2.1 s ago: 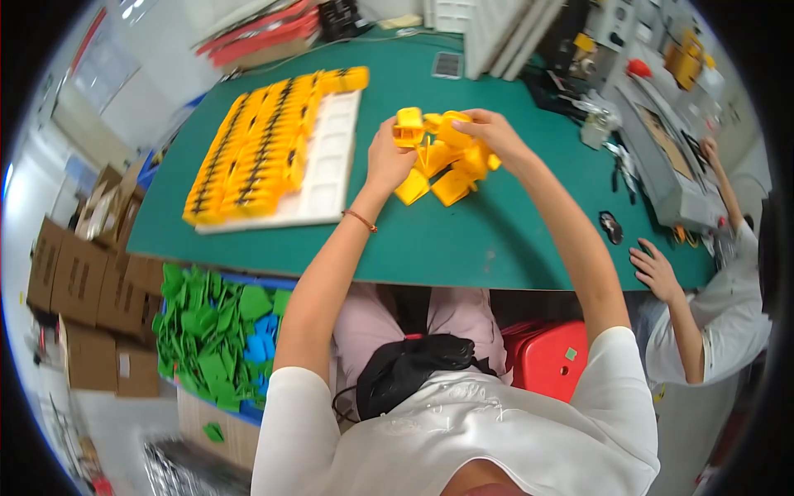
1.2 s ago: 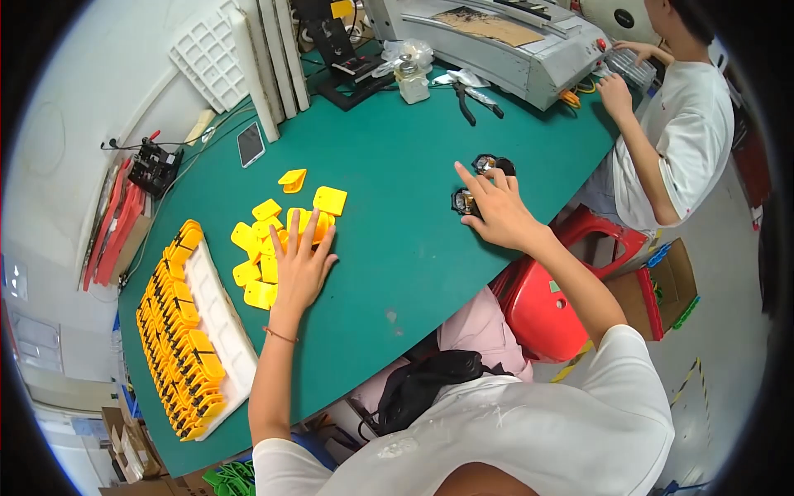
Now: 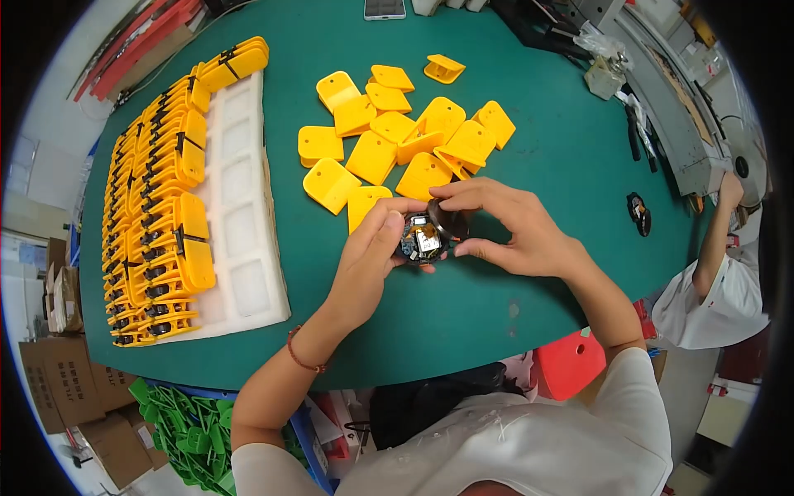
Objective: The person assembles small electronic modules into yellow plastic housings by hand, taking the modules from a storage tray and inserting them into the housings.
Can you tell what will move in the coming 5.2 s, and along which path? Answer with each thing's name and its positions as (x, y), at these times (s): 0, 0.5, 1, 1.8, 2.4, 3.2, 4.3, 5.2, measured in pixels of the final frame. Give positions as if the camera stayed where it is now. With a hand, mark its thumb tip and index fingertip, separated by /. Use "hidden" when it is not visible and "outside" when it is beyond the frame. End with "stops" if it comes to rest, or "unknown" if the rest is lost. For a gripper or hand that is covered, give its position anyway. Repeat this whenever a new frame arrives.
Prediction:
black round watch module: (424, 238) (436, 232) (438, 238) (440, 238) (449, 246) (460, 283) (368, 256) (391, 228)
yellow plastic clip: (457, 161) (457, 161) (457, 161) (457, 161) (457, 161) (457, 161) (458, 181) (418, 212)
yellow plastic clip: (423, 177) (423, 177) (423, 177) (423, 177) (423, 177) (423, 177) (423, 177) (464, 151)
left hand: (393, 212)/(425, 209) (402, 224)/(426, 187) (419, 242)/(432, 192) (425, 251)/(438, 199) (438, 262)/(433, 232) (409, 282)/(448, 265) (356, 227)/(368, 192) (368, 204)/(375, 163)
right hand: (461, 253)/(451, 209) (457, 264)/(454, 220) (457, 263)/(449, 228) (453, 269)/(450, 232) (448, 273)/(461, 220) (443, 296)/(473, 280) (480, 196)/(484, 167) (448, 206)/(456, 168)

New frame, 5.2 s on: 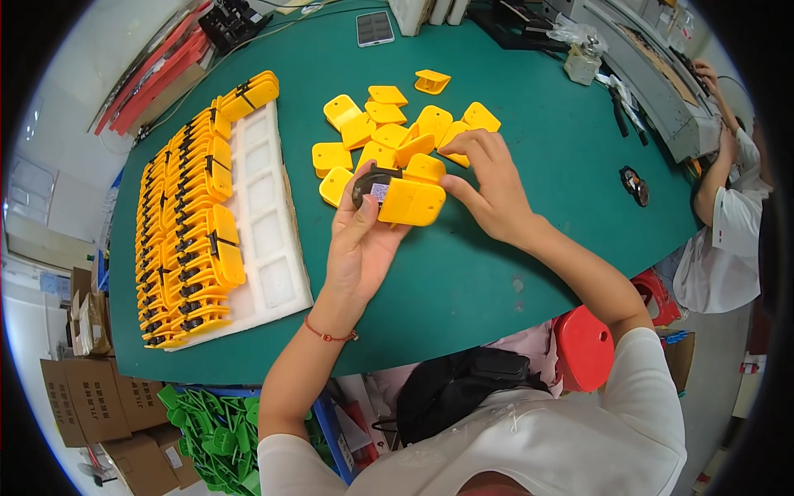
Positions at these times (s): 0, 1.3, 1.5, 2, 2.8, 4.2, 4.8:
black round watch module: (376, 188) (422, 214) (413, 195) (240, 103) hidden hidden hidden
black round watch module: (634, 186) (634, 186) (634, 186) (634, 186) (625, 185) (439, 219) (441, 224)
yellow plastic clip: (413, 198) (419, 238) (409, 219) hidden hidden hidden hidden
yellow plastic clip: (454, 149) (429, 183) (421, 167) (263, 98) hidden hidden hidden
left hand: (370, 196)/(375, 164) (431, 221)/(414, 192) (412, 192)/(395, 170) (241, 111)/(241, 100) (407, 208)/(429, 140) (411, 214)/(428, 188) (432, 228)/(435, 186)
right hand: (442, 194)/(445, 161) (448, 178)/(452, 164) (467, 176)/(467, 143) (628, 180)/(628, 152) (618, 203)/(650, 163) (460, 237)/(455, 205) (461, 238)/(453, 210)

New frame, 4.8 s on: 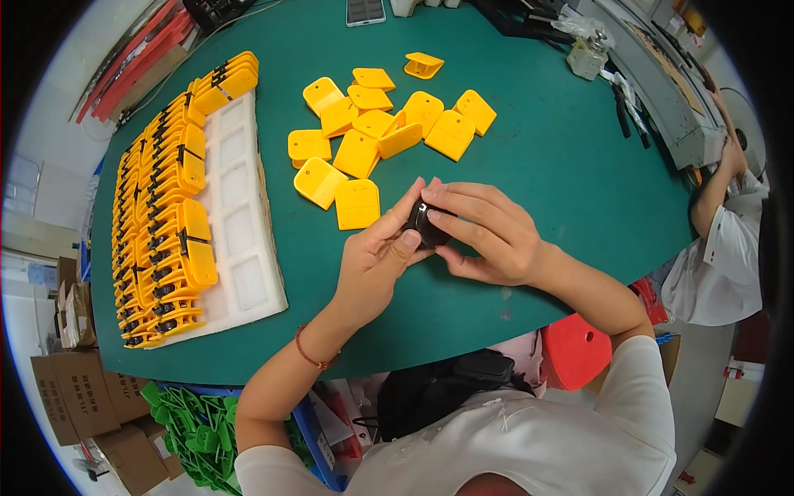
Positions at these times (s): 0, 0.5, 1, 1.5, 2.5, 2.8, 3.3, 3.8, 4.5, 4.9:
black round watch module: (427, 223) (427, 230) (428, 227) (443, 255) (449, 259) (412, 237) (397, 218) (389, 194) (402, 205) (417, 233)
yellow plastic clip: (450, 134) (450, 134) (450, 134) (450, 134) (450, 134) (450, 134) (461, 148) (467, 136) (436, 196) (402, 262)
left hand: (416, 231)/(421, 182) (422, 239)/(424, 186) (428, 245)/(434, 196) (439, 267)/(437, 242) (449, 280)/(437, 249) (428, 257)/(420, 213) (386, 213)/(403, 192) (384, 204)/(377, 177) (403, 224)/(389, 196) (419, 230)/(416, 197)
right hand: (448, 241)/(441, 213) (449, 245)/(440, 217) (443, 247)/(449, 202) (453, 268)/(465, 249) (457, 267)/(476, 251) (466, 198)/(464, 169) (467, 145)/(472, 118) (479, 156)/(482, 142) (459, 192)/(461, 174) (476, 138)/(474, 103)

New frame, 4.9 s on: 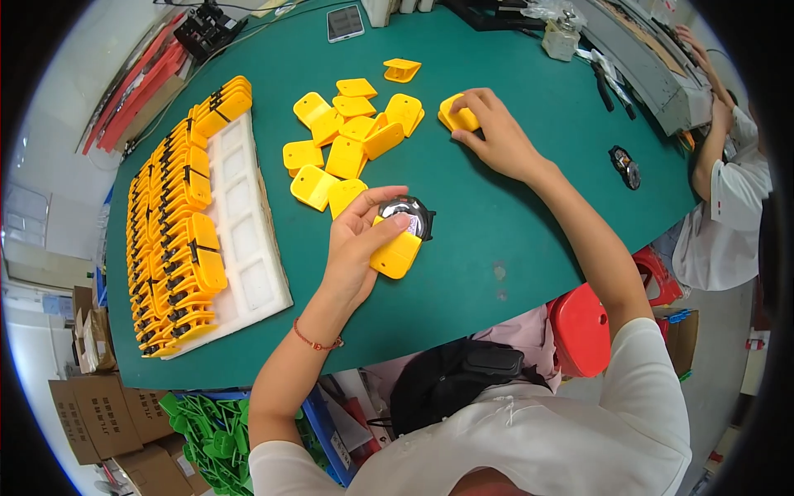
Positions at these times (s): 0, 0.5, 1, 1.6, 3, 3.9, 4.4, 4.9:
black round watch module: (404, 222) (417, 221) (417, 223) (281, 143) hidden hidden hidden hidden
black round watch module: (624, 167) (624, 167) (624, 167) hidden (628, 165) (393, 211) (410, 200) (415, 205)
yellow plastic clip: (396, 253) (411, 252) (412, 253) (281, 173) hidden hidden hidden hidden
yellow plastic clip: (458, 113) (456, 140) (428, 186) (285, 107) hidden hidden hidden hidden
left hand: (407, 220)/(403, 191) (424, 230)/(408, 206) (423, 232)/(405, 204) (297, 139)/(282, 121) (330, 152)/(332, 101) (359, 188)/(400, 188) (370, 189)/(398, 168) (392, 204)/(408, 170)
right hand: (459, 131)/(452, 98) (459, 128)/(453, 114) (430, 176)/(426, 159) (662, 221)/(598, 196) (621, 170)/(644, 135) (436, 238)/(408, 191) (436, 224)/(423, 190) (435, 230)/(419, 200)

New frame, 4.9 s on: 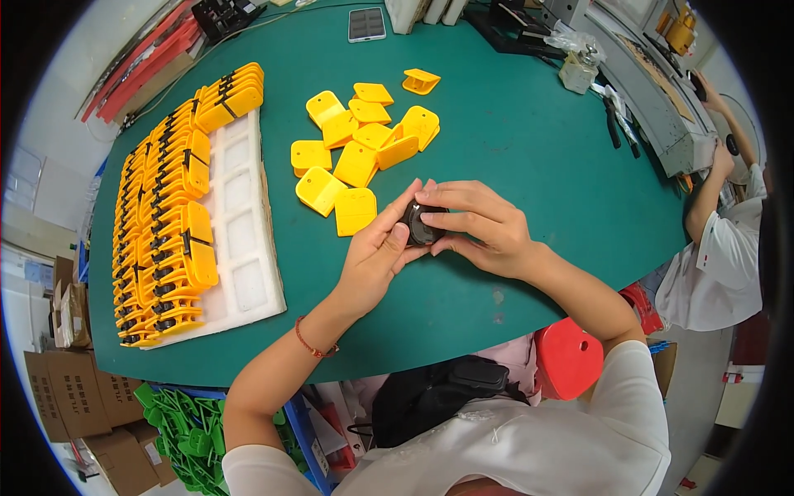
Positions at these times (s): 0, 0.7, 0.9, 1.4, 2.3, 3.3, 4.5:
black round watch module: (423, 222) (424, 228) (427, 228) (434, 242) (433, 239) (439, 251) (417, 239)
left hand: (402, 219)/(418, 184) (412, 230)/(423, 188) (419, 237)/(425, 190) (427, 245)/(428, 231) (418, 239)/(423, 226) (418, 248)/(425, 239) (428, 257)/(414, 234)
right hand: (439, 249)/(430, 218) (438, 255)/(430, 226) (438, 259)/(431, 227) (437, 257)/(454, 240) (434, 261)/(454, 242) (438, 268)/(451, 253) (441, 238)/(439, 218)

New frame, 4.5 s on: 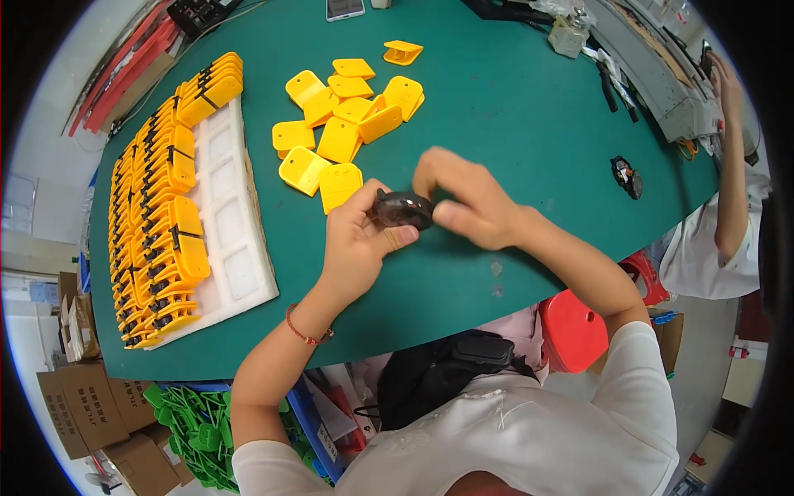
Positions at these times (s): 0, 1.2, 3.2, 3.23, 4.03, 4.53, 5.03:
black round watch module: (403, 210) (340, 156) (202, 91) (205, 89) hidden hidden hidden
yellow plastic clip: (381, 123) (378, 144) hidden hidden hidden hidden hidden
yellow plastic clip: (404, 95) (404, 95) (224, 86) (225, 87) hidden hidden hidden
open cardboard box with colored clips: hidden hidden hidden hidden (715, 380) (646, 357) (634, 343)
left hand: (419, 230)/(404, 207) (341, 163)/(337, 147) (204, 107)/(203, 92) (204, 107)/(203, 93) (311, 87)/(300, 28) (510, 275)/(540, 219) (424, 227)/(458, 177)
right hand: (431, 209)/(429, 188) (401, 144)/(389, 117) (385, 111)/(367, 103) (384, 112)/(367, 104) (661, 274)/(685, 270) (622, 383)/(617, 389) (623, 378)/(615, 382)

